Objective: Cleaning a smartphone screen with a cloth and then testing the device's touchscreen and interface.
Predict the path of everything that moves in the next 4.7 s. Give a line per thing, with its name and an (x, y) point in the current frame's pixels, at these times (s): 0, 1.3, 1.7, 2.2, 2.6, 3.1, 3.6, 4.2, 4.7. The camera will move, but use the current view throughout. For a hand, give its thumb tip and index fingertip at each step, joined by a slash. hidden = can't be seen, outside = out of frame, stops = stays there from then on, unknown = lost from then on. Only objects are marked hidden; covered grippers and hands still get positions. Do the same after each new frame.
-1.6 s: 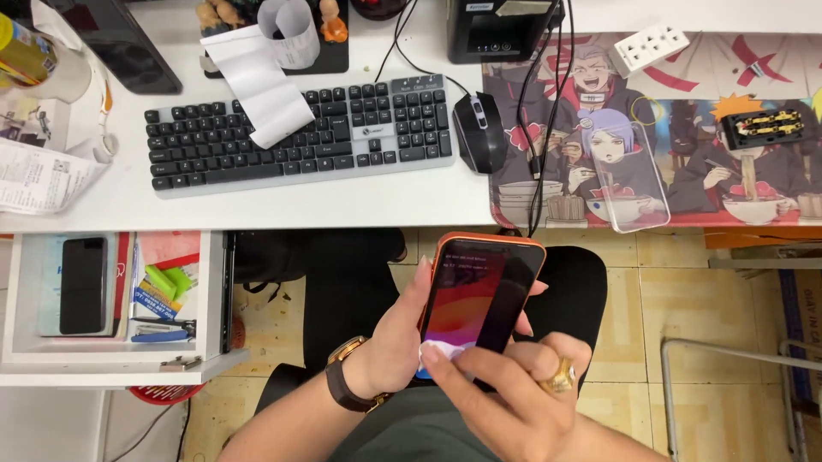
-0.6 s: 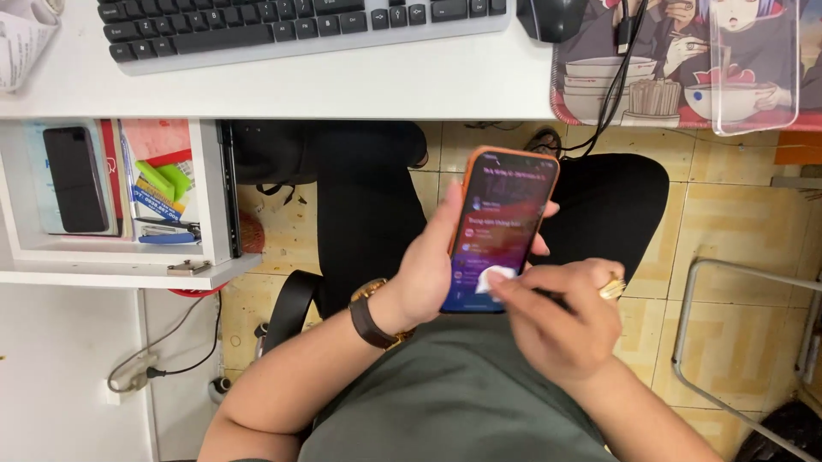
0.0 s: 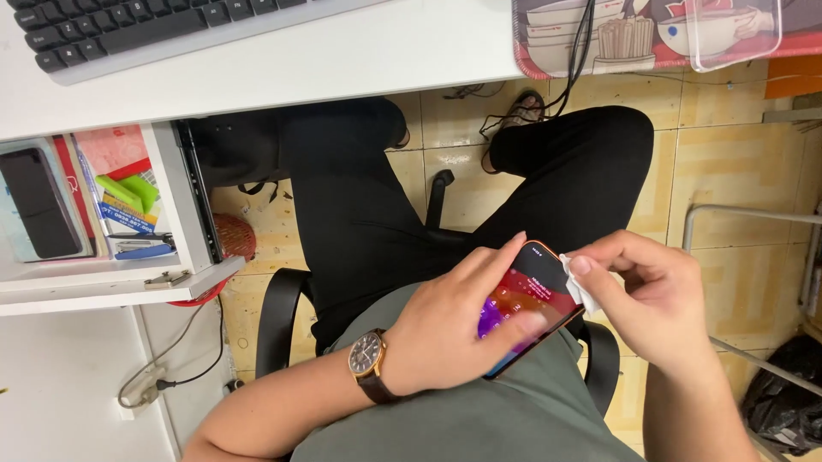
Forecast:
orange smartphone: (524, 308) (482, 314) (476, 311) (473, 309) (484, 299) (466, 263) (462, 233) (449, 227) (499, 280)
small white cleaning cloth: (579, 282) (511, 261) (513, 265) (517, 262) (479, 271) (443, 285) (431, 302) (466, 242) (519, 252)
left hand: (531, 315)/(518, 227) (469, 245)/(528, 320) (462, 245)/(531, 308) (454, 236)/(528, 289) (456, 229)/(516, 272) (434, 194)/(523, 227) (414, 168)/(516, 196) (395, 169)/(489, 181) (529, 334)/(538, 243)
right hand: (574, 260)/(576, 272) (513, 248)/(508, 258) (515, 256)/(513, 269) (515, 250)/(523, 256) (491, 276)/(472, 280) (462, 282)/(441, 287) (447, 294)/(430, 303) (473, 239)/(462, 249) (523, 256)/(520, 244)

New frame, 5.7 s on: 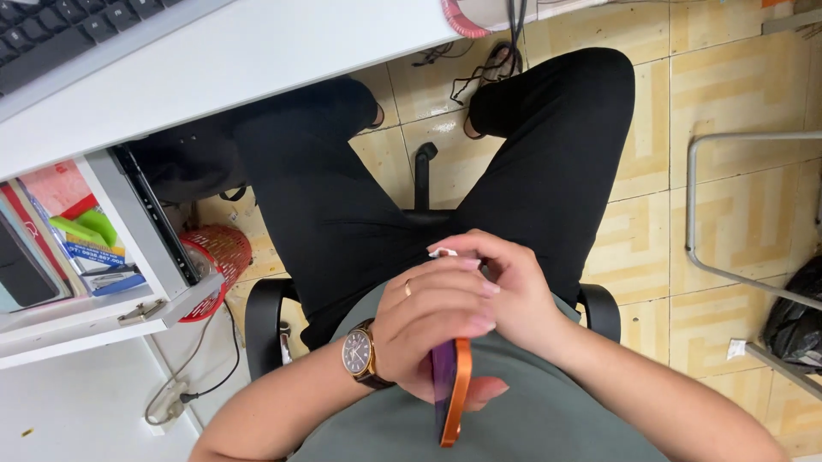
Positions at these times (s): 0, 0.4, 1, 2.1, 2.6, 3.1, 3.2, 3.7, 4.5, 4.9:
orange smartphone: (452, 366) (398, 101) (548, 347) outside outside outside outside outside outside outside
small white cleaning cloth: (444, 254) (487, 269) (538, 274) outside stops
left hand: (506, 385)/(488, 319) (467, 135)/(399, 21) (552, 344)/(577, 258) unknown
right hand: (445, 277)/(433, 257) (502, 244)/(481, 243) (556, 324)/(527, 320) outside outside outside outside outside unknown

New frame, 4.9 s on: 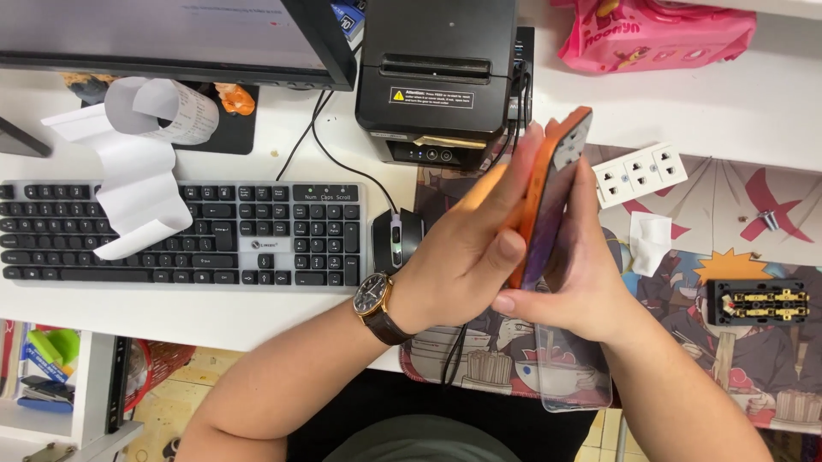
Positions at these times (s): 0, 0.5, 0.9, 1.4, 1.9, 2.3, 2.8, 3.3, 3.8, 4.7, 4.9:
orange smartphone: (546, 203) (687, 179) (567, 164) (565, 169) (558, 167) (561, 168) (577, 192) outside hidden hidden hidden
left hand: (512, 245)/(529, 141) (538, 270)/(553, 154) (502, 181)/(543, 153) (507, 181)/(533, 143) (497, 174)/(526, 139) (498, 177)/(526, 137) (521, 188)/(512, 134) (538, 220)/(546, 190) (499, 216)/(510, 212) (515, 221)/(523, 214) (516, 222)/(526, 216)
right hand: (498, 298)/(562, 149) (596, 288)/(630, 111) (534, 244)/(610, 127) (516, 237)/(611, 120) (547, 252)/(612, 128) (551, 255)/(610, 127) (573, 239)/(507, 201) outside unknown

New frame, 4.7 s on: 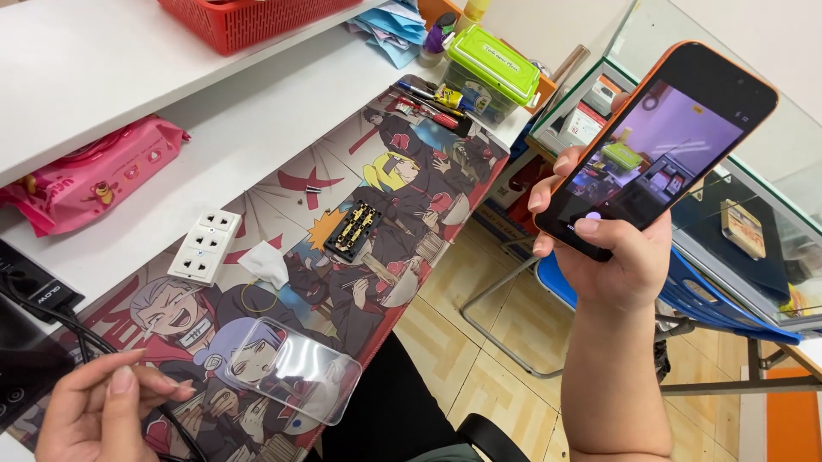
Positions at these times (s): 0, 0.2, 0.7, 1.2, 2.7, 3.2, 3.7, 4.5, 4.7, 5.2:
orange smartphone: (655, 151) (646, 151) (540, 167) (497, 165) (114, 304) (120, 283) (114, 306) (119, 307) (125, 311) (127, 311)
left hand: (128, 370)/(136, 356) (129, 370)/(138, 355) (135, 366)/(146, 352) (148, 370)/(163, 353) (83, 364)/(61, 332) (46, 379)/(91, 322) (72, 366)/(71, 326) (77, 368)/(73, 327) (77, 372)/(88, 320) (88, 374)/(114, 338)
right hand: (583, 225)/(576, 166) (575, 226)/(564, 162) (494, 252)/(486, 143) (448, 244)/(432, 142) (152, 343)/(105, 259) (187, 326)/(130, 267) (168, 321)/(125, 286) (167, 341)/(132, 284) (164, 345)/(128, 285) (163, 352)/(129, 270)

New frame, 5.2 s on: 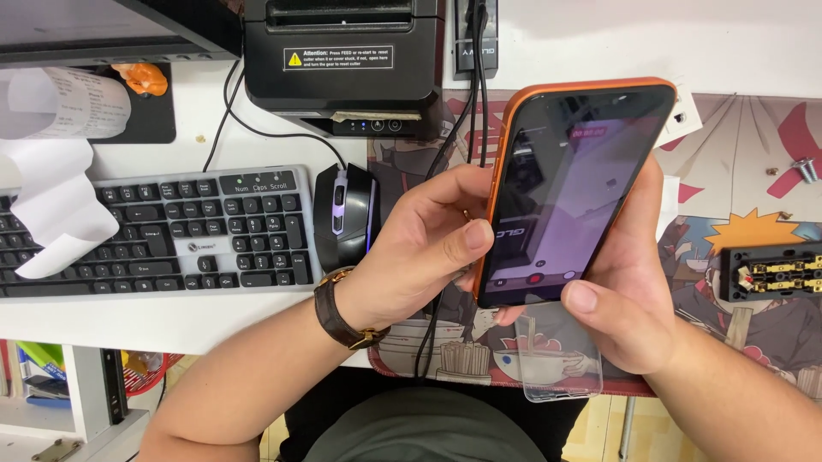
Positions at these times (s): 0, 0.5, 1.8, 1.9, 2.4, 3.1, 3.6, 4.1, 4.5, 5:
orange smartphone: (565, 193) (559, 190) (558, 193) (557, 193) (558, 193) (557, 187) (557, 185) (553, 183) (556, 182) (549, 180)
left hand: (486, 226)/(511, 188) (485, 227)/(508, 199) (482, 218)/(504, 161) (482, 218)/(505, 190) (481, 216)/(506, 160) (480, 212)/(513, 176) (480, 207)/(513, 177) (478, 217)/(508, 168) (481, 218)/(511, 169) (471, 196)/(509, 170)
right hand: (564, 290)/(604, 138) (556, 283)/(585, 134) (551, 280)/(588, 148) (551, 280)/(582, 154) (548, 281)/(586, 150) (543, 275)/(588, 147) (546, 270)/(589, 139) (507, 278)/(594, 130) (492, 278)/(600, 119) (572, 267)/(591, 115)

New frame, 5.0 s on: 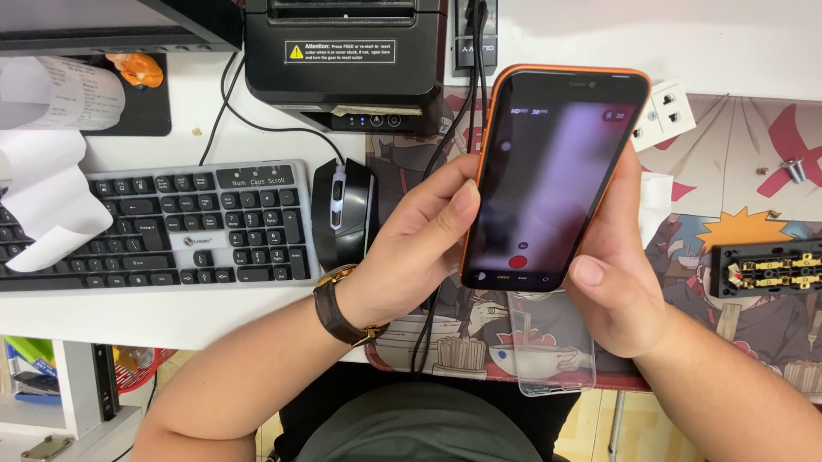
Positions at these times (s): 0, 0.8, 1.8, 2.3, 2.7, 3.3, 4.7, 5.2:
orange smartphone: (550, 178) (491, 197) stops
left hand: (473, 193)/(510, 168) (424, 160)/(516, 160) (424, 162)/(509, 166) (426, 163)/(529, 175) (421, 162)/(517, 165) (422, 158)/(502, 148) (431, 159)/(527, 171) (431, 156)/(525, 170)
right hand: (573, 263)/(591, 115) (528, 253)/(564, 109) (511, 269)/(573, 128) (514, 251)/(570, 124) (520, 266)/(568, 123) (494, 281)/(567, 119) (484, 278)/(558, 116) (495, 268)/(562, 119)

